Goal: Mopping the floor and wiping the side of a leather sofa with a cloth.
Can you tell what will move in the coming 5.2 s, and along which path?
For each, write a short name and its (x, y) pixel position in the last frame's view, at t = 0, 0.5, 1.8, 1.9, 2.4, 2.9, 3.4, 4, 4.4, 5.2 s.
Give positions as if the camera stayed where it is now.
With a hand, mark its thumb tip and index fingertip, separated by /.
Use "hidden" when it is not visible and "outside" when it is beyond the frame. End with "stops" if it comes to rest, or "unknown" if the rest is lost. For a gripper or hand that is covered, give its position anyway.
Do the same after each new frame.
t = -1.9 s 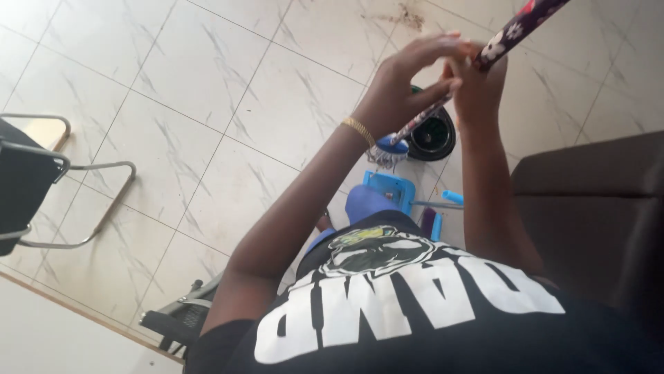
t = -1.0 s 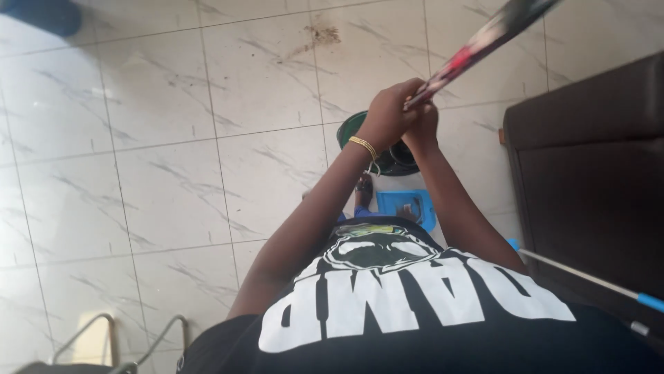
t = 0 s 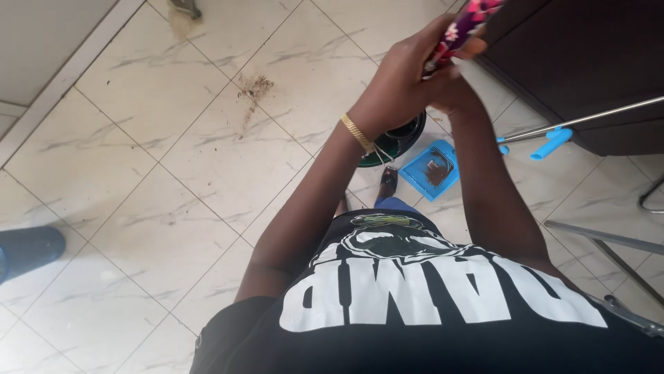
mop with floral handle: (425, 75) (380, 105) (401, 151) (409, 149) (394, 153) (371, 178) (320, 212) (231, 244) (164, 251) (46, 311)
green and black mop bucket: (386, 135) (386, 135) (386, 135) (386, 135) (357, 145) (327, 170) (276, 209) (189, 253) (147, 275) (57, 324)
left hand: (464, 72)/(459, 18) (396, 108)/(387, 95) (406, 161)/(397, 155) (410, 160)/(402, 155) (391, 167)/(381, 163) (366, 200)/(358, 196) (313, 239)/(305, 230) (208, 282)/(204, 273) (141, 283)/(138, 281) (2, 337)/outside
right hand: (401, 86)/(406, 52) (371, 113)/(370, 112) (465, 131)/(454, 151) (517, 124)/(498, 146) (494, 152)/(476, 170) (456, 260)/(444, 270) (336, 356)/(332, 360) outside outside outside

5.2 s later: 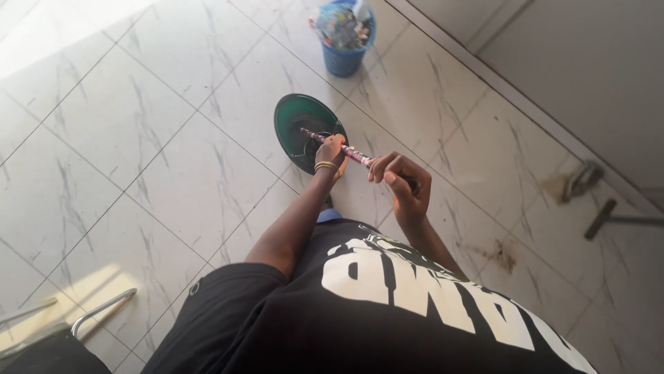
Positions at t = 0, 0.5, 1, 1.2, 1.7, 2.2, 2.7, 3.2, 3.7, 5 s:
mop with floral handle: (349, 152) (329, 132) (315, 102) (297, 82) (278, 117) (306, 150) (312, 187) (236, 157) stops
green and black mop bucket: (310, 132) (299, 105) (294, 103) (307, 99) (281, 60) (263, 51) (271, 67) (285, 34) (285, 34) hidden
left hand: (353, 149)/(343, 143) (332, 116)/(324, 114) (329, 69)/(320, 67) (328, 33)/(308, 36) (293, 51)/(280, 59) (303, 29)/(287, 55) (298, 79)/(293, 87) (304, 28)/(310, 37) (458, 83)/(442, 93) (554, 373)/(535, 368)
right hand: (391, 176)/(388, 186) (358, 134)/(377, 135) (348, 16)/(359, 25) outside (320, 34)/(304, 26) (362, 44)/(352, 56) (323, 33)/(320, 46) (315, 16)/(317, 26) (472, 86)/(471, 95) outside

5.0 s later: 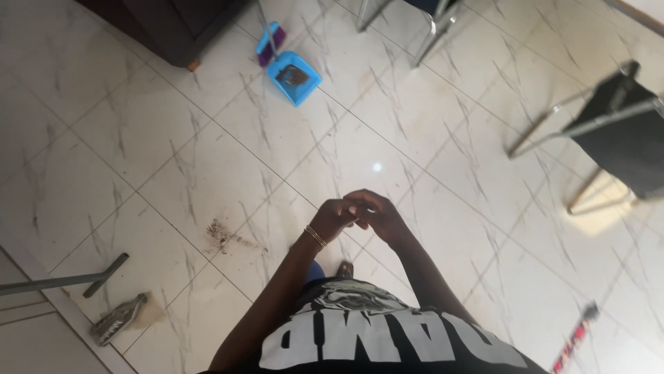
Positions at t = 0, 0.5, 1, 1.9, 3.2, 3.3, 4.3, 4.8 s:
left hand: (360, 213)/(366, 213) (288, 114)/(295, 116) (289, 46)/(295, 54) outside outside outside outside outside
right hand: (351, 210)/(346, 203) (270, 105)/(267, 101) (279, 35)/(275, 34) outside outside outside outside outside

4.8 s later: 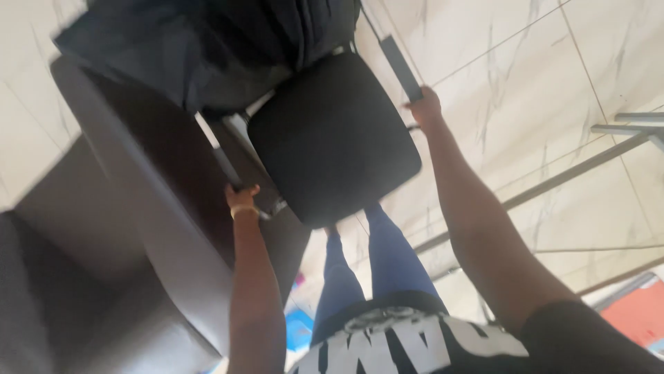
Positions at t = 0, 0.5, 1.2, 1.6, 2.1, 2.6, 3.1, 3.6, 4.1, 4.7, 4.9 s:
black armchair with metal frame and draped backrest: (332, 137) (429, 139) (578, 70) (610, 67) (612, 75) outside stops
left hand: (255, 187)/(231, 185) (329, 142)/(312, 128) (485, 40)/(474, 20) (528, 89)/(516, 68) (555, 117)/(539, 95) (554, 78)/(545, 77) outside outside outside outside outside
right hand: (402, 103)/(410, 93) (537, 118)/(553, 113) outside outside outside (594, 58)/(598, 52) outside outside outside outside outside

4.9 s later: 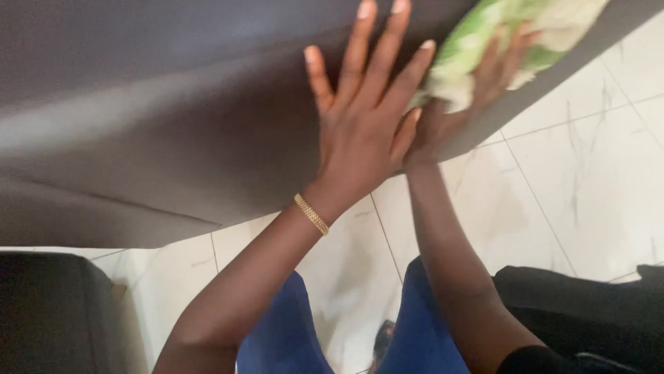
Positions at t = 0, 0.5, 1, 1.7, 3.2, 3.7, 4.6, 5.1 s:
green and white cloth: (508, 47) (515, 68) (524, 84) (486, 140) (479, 149) (432, 173) (436, 168) (420, 151)
left hand: (407, 115)/(417, 50) (422, 117)/(457, 91) (453, 102)/(487, 84) (432, 103)/(479, 87) (429, 105)/(476, 90) (435, 109)/(478, 94) (437, 108)/(481, 93) (428, 128)/(458, 94)
right hand: (453, 66)/(500, 31) (515, 81)/(530, 72) (479, 104)/(496, 90) (497, 133)/(483, 139) (479, 144)/(466, 137) (454, 171)/(444, 164) (444, 161)/(438, 158) (383, 152)/(391, 146)

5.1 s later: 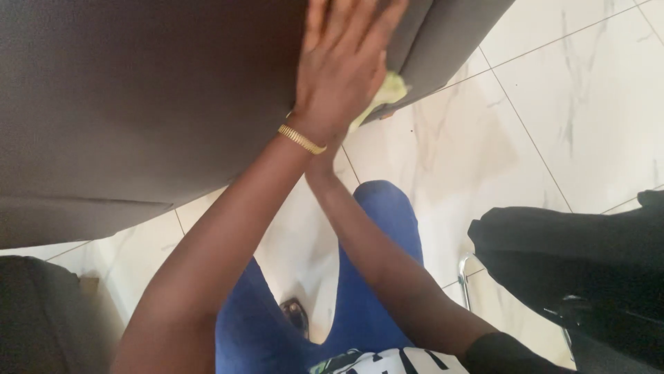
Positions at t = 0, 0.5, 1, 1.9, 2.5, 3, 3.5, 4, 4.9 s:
green and white cloth: (384, 96) (326, 117) (302, 144) (331, 121) (356, 127) (375, 115) (267, 142) (196, 147) (47, 240)
left hand: (365, 58)/outside (245, 147)/(263, 109) (234, 165)/(249, 122) (223, 177)/(225, 133) (235, 171)/(228, 126) (230, 168)/(223, 122) (232, 176)/(220, 138) (196, 190)/(193, 185) (85, 229)/(92, 217)
right hand: (335, 102)/(347, 93) (308, 114)/(338, 113) (293, 149)/(320, 130) (318, 125)/(341, 109) (349, 122)/(369, 120) (383, 103)/(382, 96) (265, 137)/(263, 134) (200, 174)/(162, 167) (75, 233)/(49, 233)

